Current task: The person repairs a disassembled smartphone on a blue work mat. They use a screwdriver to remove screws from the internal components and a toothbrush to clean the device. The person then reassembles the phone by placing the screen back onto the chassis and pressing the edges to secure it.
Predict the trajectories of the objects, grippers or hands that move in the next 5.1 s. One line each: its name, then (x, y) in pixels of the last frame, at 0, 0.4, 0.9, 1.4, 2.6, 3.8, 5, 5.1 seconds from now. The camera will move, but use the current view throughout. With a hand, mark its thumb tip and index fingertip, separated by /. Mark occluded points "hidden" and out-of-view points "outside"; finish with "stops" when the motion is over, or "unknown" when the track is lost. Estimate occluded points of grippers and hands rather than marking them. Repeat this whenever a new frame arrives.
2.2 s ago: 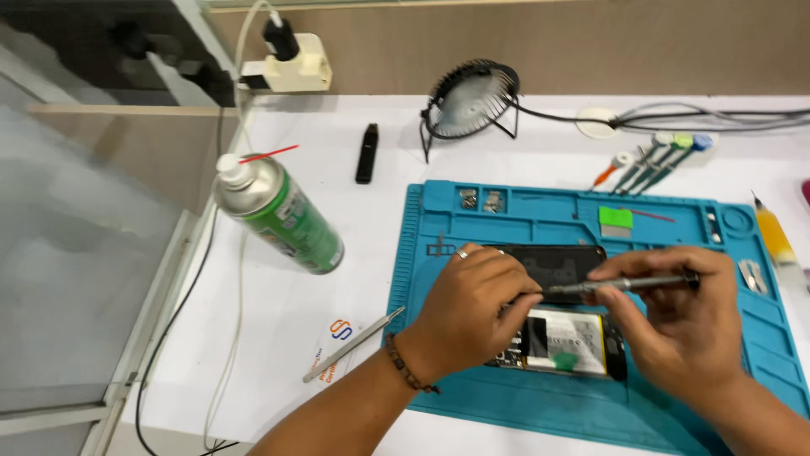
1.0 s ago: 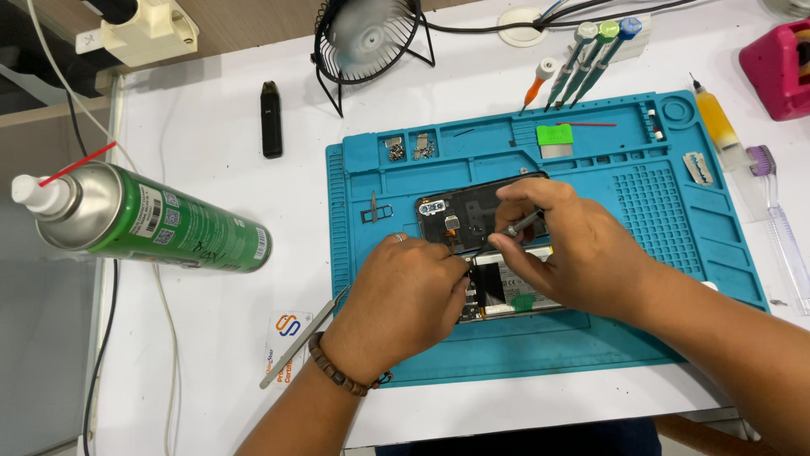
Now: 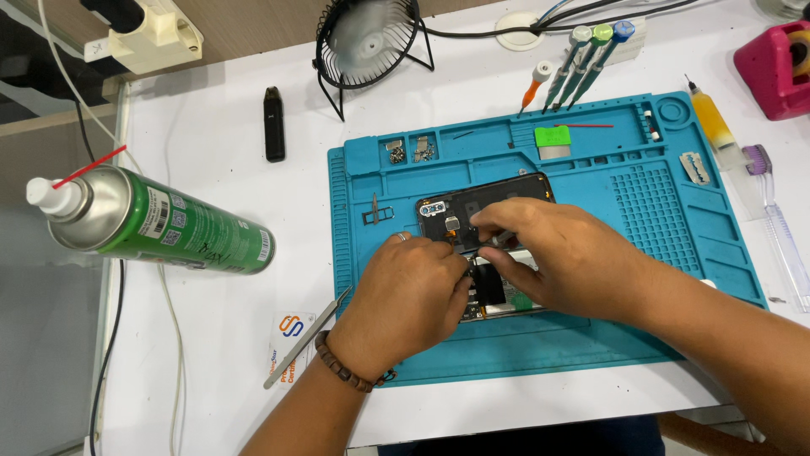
silver precision screwdriver: (499, 239) (470, 243) (486, 233) (481, 236) (481, 239) (511, 183) (526, 185) (531, 182)
left hand: (468, 281)/(450, 289) (464, 277)/(448, 288) (462, 272)/(446, 285) (460, 277)/(446, 288) (424, 227)/(419, 237) (430, 252)/(432, 209) (472, 250)/(471, 252) (472, 252)/(470, 255)
right hand: (487, 259)/(477, 221) (476, 261)/(462, 227) (490, 260)/(472, 224) (468, 255)/(481, 218) (460, 263)/(473, 224) (495, 204)/(496, 175) (505, 190)/(526, 152) (509, 189)/(531, 152)

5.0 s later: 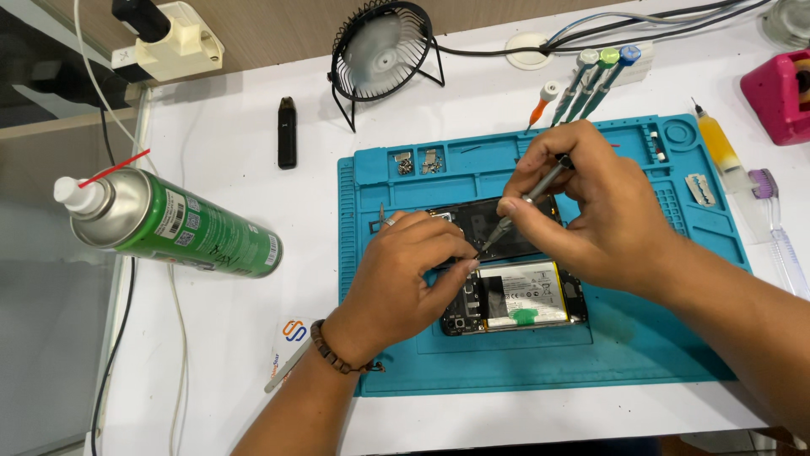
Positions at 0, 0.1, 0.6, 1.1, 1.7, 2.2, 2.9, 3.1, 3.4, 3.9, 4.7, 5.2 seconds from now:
silver precision screwdriver: (529, 199) (534, 197) (557, 181) (545, 197) (535, 190) (487, 248) (467, 263) (450, 275) (454, 273) (459, 272) (532, 182) (502, 198)
left hand: (474, 260)/(474, 262) (474, 262)/(473, 265) (465, 247)/(468, 251) (450, 242)/(452, 240) (450, 250)/(449, 233) (429, 273)/(419, 238) (444, 294)/(422, 260) (453, 297)/(419, 263) (459, 296)/(419, 263) (444, 297)/(421, 263) (444, 290)/(426, 256) (442, 250)/(427, 238)
right hand: (508, 203)/(529, 167) (512, 202)/(534, 167) (533, 178)/(575, 144) (535, 217)/(576, 173) (518, 204)/(561, 161) (469, 267)/(471, 232) (455, 277)/(453, 247) (427, 297)/(437, 261) (431, 292)/(454, 262) (435, 279)/(461, 266) (512, 192)/(527, 148) (482, 222)/(485, 181)

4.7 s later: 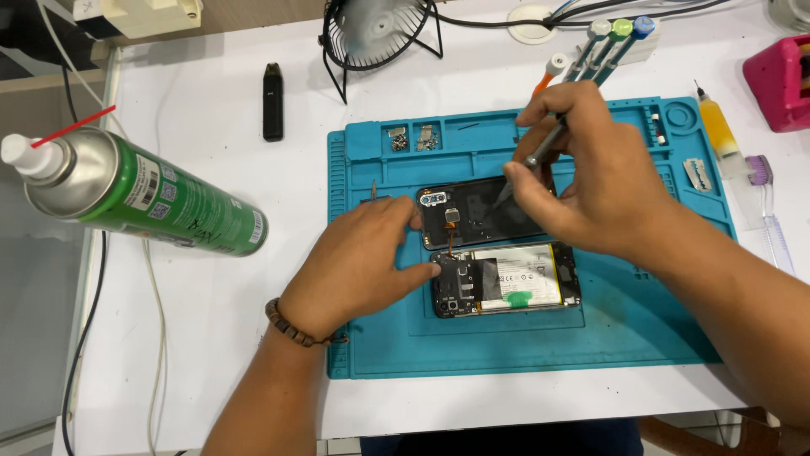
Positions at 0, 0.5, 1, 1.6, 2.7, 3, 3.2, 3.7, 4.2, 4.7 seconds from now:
silver precision screwdriver: (533, 160) (499, 177) (502, 174) (526, 166) (486, 216) (537, 176) (543, 172) (531, 180) (514, 198) (508, 195)
left hand: (436, 271)/(418, 236) (434, 231)/(419, 218) (433, 225)/(420, 215) (463, 232)/(460, 214) (454, 226)/(447, 234) (451, 214)/(451, 217) (442, 207)/(448, 208) (448, 208)/(448, 214) (449, 213)/(449, 215) (414, 220)/(417, 209)
right hand: (512, 170)/(530, 122) (477, 202)/(483, 158) (480, 199)/(488, 153) (504, 175)/(534, 125) (487, 232)/(490, 194) (520, 191)/(563, 145) (522, 186)/(566, 139) (514, 193)/(554, 153) (491, 217)/(515, 173) (489, 207)/(515, 169)

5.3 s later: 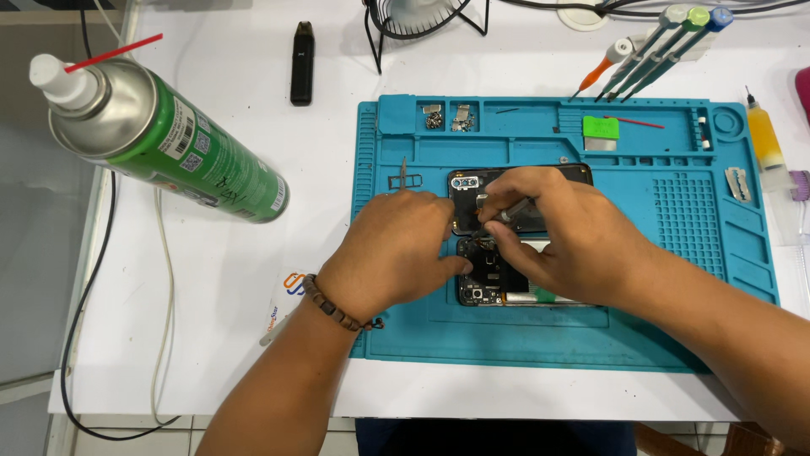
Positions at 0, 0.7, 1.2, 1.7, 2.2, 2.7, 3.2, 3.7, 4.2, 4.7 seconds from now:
silver precision screwdriver: (511, 212) (496, 223) (492, 233) (494, 228) (499, 215) (561, 158) (552, 162) (595, 156) (591, 163) (585, 173)
left hand: (470, 267)/(438, 245) (469, 269)/(438, 245) (468, 261)/(438, 242) (468, 267)/(439, 244) (465, 263)/(439, 245) (467, 242)/(442, 233) (472, 226)/(454, 219) (512, 225)/(515, 190) (517, 220)/(502, 228) (511, 223)/(482, 235)
right hand: (493, 231)/(496, 186) (483, 234)/(494, 208) (465, 248)/(496, 220) (473, 236)/(493, 220) (476, 234)/(495, 204) (533, 182)/(552, 145) (528, 186)/(543, 146) (566, 161)/(615, 117) (561, 170)/(608, 123) (557, 184)/(607, 138)

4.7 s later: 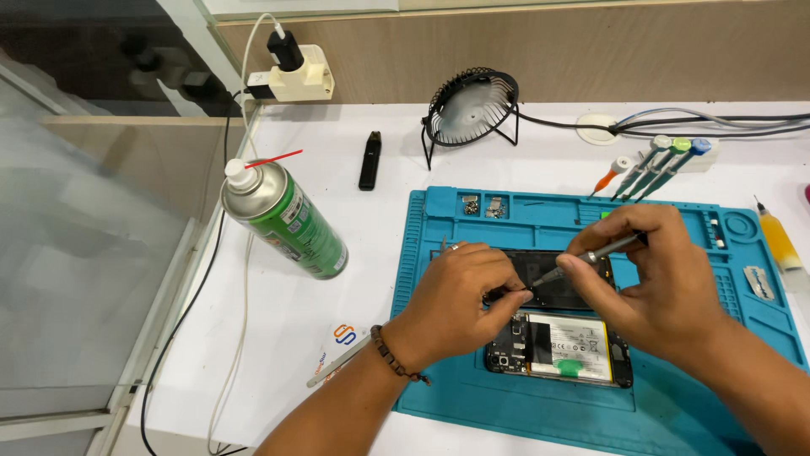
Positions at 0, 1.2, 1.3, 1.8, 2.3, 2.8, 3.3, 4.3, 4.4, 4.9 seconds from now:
silver precision screwdriver: (589, 258) (575, 280) (581, 277) (582, 276) (582, 278) (562, 290) (534, 318) (514, 337) (517, 331) (518, 338)
left hand: (529, 295)/(505, 304) (524, 295)/(509, 302) (524, 298)/(509, 304) (524, 296)/(514, 302) (531, 299)/(526, 298) (484, 310)/(473, 294) (491, 331)/(474, 312) stops
right hand: (567, 266)/(604, 232) (557, 294)/(581, 275) (556, 291)/(572, 281) (557, 287)/(574, 284) (552, 289)/(565, 277) (532, 301)/(546, 281) (511, 327)/(523, 304) (512, 341)/(513, 333) (499, 339)/(521, 331) (511, 343)/(512, 328)

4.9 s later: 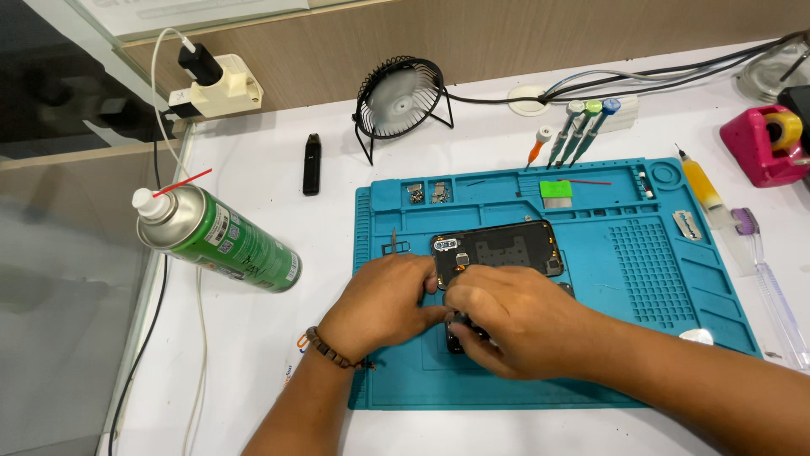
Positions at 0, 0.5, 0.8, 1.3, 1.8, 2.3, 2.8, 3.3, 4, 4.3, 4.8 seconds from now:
silver precision screwdriver: (459, 318) (452, 318) (455, 318) (459, 318) (457, 320) (452, 321) (496, 277) (539, 234) (526, 239) (527, 239) (542, 237)
left hand: (444, 310)/(424, 296) (446, 312)/(423, 298) (442, 313)/(421, 299) (446, 318)/(423, 300) (443, 314)/(424, 297) (444, 312)/(420, 297) (451, 311)/(427, 299) (444, 297)/(429, 292) (446, 274)/(438, 272) (452, 272)/(450, 265) (481, 277)/(476, 265)
right hand: (454, 324)/(451, 309) (440, 334)/(456, 314) (441, 330)/(460, 312) (451, 328)/(452, 312) (443, 333)/(451, 309) (443, 329)/(449, 318) (445, 322)/(434, 307) (521, 241)/(540, 206) (504, 254)/(521, 215) (507, 248)/(528, 213) (519, 245)/(549, 206)

